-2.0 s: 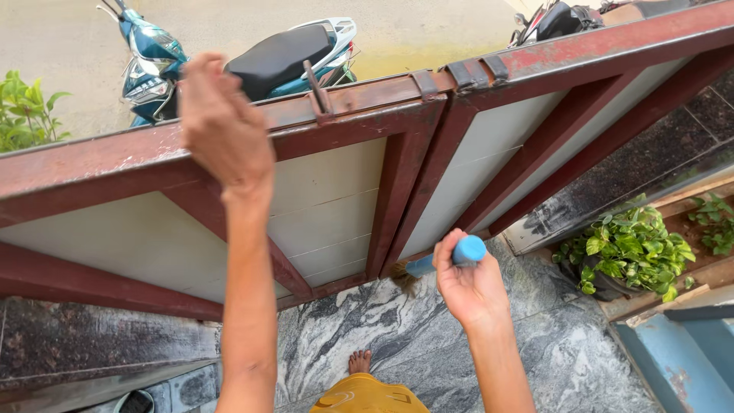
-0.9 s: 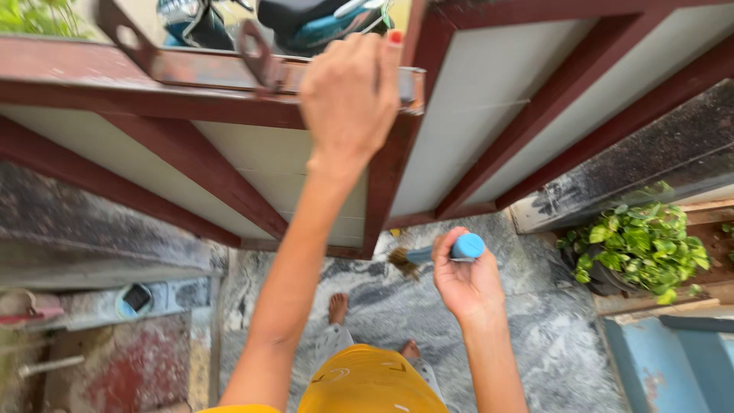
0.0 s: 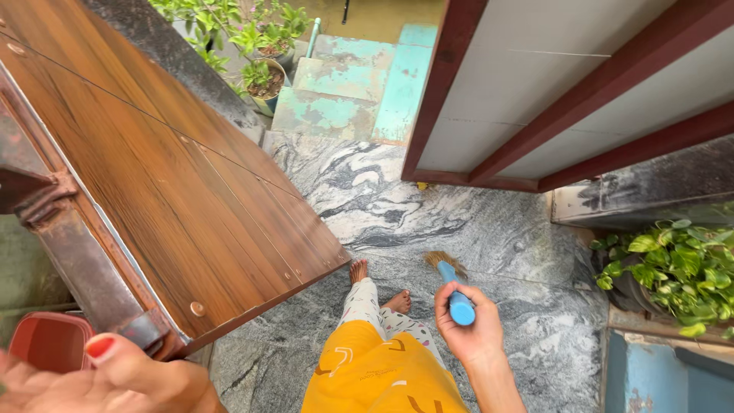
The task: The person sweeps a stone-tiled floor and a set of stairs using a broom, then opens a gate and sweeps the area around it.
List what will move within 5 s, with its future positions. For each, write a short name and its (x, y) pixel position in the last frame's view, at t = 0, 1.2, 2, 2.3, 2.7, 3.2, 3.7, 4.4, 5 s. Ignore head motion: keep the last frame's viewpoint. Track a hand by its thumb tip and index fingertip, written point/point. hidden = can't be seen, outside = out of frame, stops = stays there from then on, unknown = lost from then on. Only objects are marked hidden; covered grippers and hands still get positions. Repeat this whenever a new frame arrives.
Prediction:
grass broom with blue handle: (447, 272) (440, 282) (376, 238) (384, 207) (385, 172) (398, 104) (361, 181) (392, 103) (381, 117)
wood-panelled gate leaf with red frame and sliding latch: (183, 195) (170, 207) stops
wood-panelled gate leaf with red frame: (573, 98) (581, 64) (588, 234) (590, 320) stops
left hand: (191, 254)/(134, 237) (469, 58)/(463, 22) (591, 381)/(626, 345) (429, 199)/(435, 167) (300, 145)/(293, 123) (303, 153)/(297, 130) (305, 158)/(300, 138) stops
right hand: (461, 284)/(453, 284) (412, 313)/(413, 317) (346, 265)/(346, 269) (345, 235)/(346, 240) (327, 208)/(344, 214) (344, 162)/(363, 164) (310, 202)/(315, 209) (333, 148)/(330, 153) (333, 149)/(337, 155)

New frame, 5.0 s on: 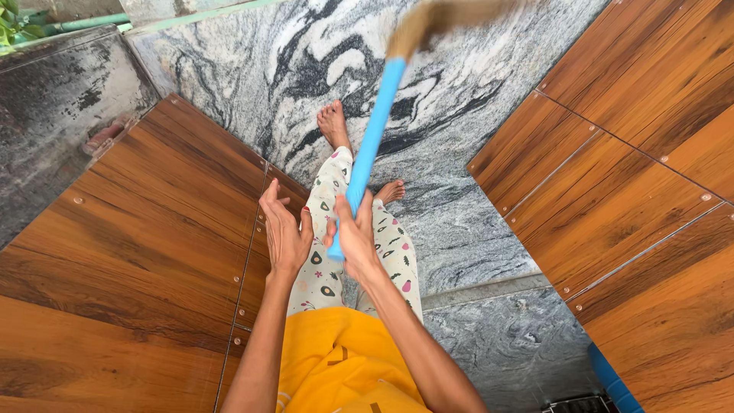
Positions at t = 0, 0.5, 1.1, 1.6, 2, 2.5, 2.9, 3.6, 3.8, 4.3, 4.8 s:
grass broom with blue handle: (395, 67) (425, 200) (517, 15) (539, 49) (434, 60) (516, 40) outside outside outside outside outside
left hand: (304, 211)/(274, 180) (301, 206)/(272, 172) (302, 206)/(271, 176) (328, 200)/(290, 173) (399, 203)/(356, 186) (429, 206)/(381, 198) (439, 203)/(390, 198) (455, 158)/(413, 144) (443, 138)/(398, 117) (389, 92)/(334, 75) (380, 80)/(325, 71)
right hand: (342, 200)/(349, 195) (337, 323)/(338, 329) (499, 46)/(480, 69) (495, 154)/(482, 171) (580, 188)/(588, 186) (683, 73)/(700, 60) outside outside outside outside outside

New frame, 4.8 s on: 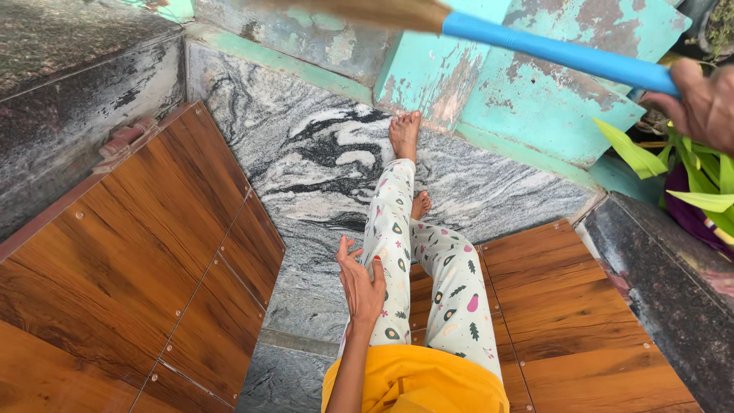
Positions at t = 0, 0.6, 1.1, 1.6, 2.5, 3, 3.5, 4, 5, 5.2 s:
grass broom with blue handle: (454, 24) (360, 52) (405, 55) (567, 21) (608, 179) (572, 215) (621, 206) (638, 192) (612, 175) (598, 130)
left hand: (376, 261)/(343, 237) (375, 257)/(341, 234) (376, 253)/(339, 231) (382, 251)/(347, 224) (415, 265)/(394, 232) (465, 290)/(448, 262) (460, 292)/(440, 268) (472, 278)/(456, 246) (453, 243)/(434, 206) (454, 239)/(434, 202)
right hand: (649, 94)/(686, 85) (481, 107)/(508, 102) (542, 137)/(569, 135) (650, 150)/(686, 162) (657, 280)/(678, 292) (518, 264)/(504, 278) (530, 267)/(516, 276) (538, 271)/(525, 274) (594, 299)/(604, 307) (591, 291)/(599, 294)

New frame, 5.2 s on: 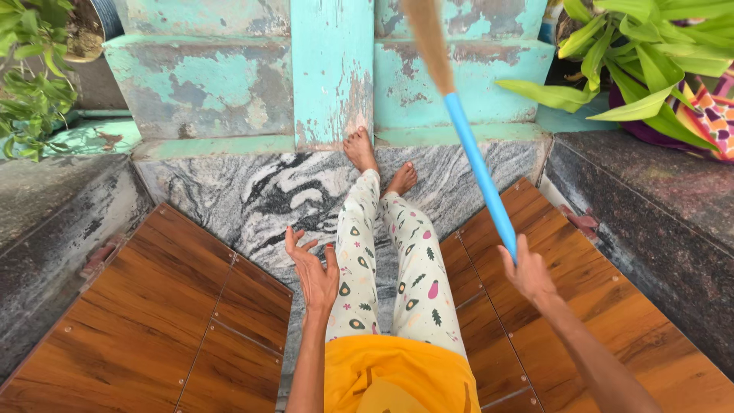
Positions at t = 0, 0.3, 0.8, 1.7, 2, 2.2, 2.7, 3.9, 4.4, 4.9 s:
grass broom with blue handle: (452, 101) (439, 110) (451, 25) (526, 29) (597, 12) (578, 49) outside outside outside (338, 96)
left hand: (328, 248)/(288, 226) (326, 241)/(286, 218) (330, 195)/(285, 185) (396, 150)/(360, 128) (418, 123)/(383, 97) (423, 117)/(388, 90) (409, 110)/(373, 84) (392, 51)/(349, 51) (431, 91)/(395, 115) (472, 179)/(465, 225)
right hand: (506, 247)/(520, 246) (557, 165)/(573, 154) (595, 56)/(612, 43) (612, 130)/(624, 126) (602, 131)/(613, 138) (538, 154)/(533, 166) (497, 95)/(487, 111) outside outside (404, 31)/(403, 57)

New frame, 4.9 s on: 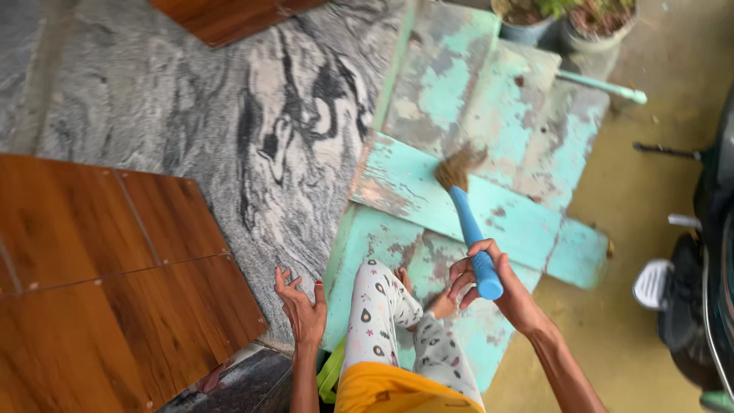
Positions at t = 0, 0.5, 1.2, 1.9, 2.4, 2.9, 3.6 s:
grass broom with blue handle: (459, 197) (298, 74) outside outside outside outside outside
wood-panelled gate leaf with red frame and sliding latch: (229, 16) (229, 16) outside outside outside outside outside
wood-panelled gate leaf with red frame: (109, 287) (109, 287) outside outside outside outside outside
left hand: (317, 284)/(276, 268) outside unknown
right hand: (493, 261)/(464, 254) (264, 27)/(307, 11) unknown

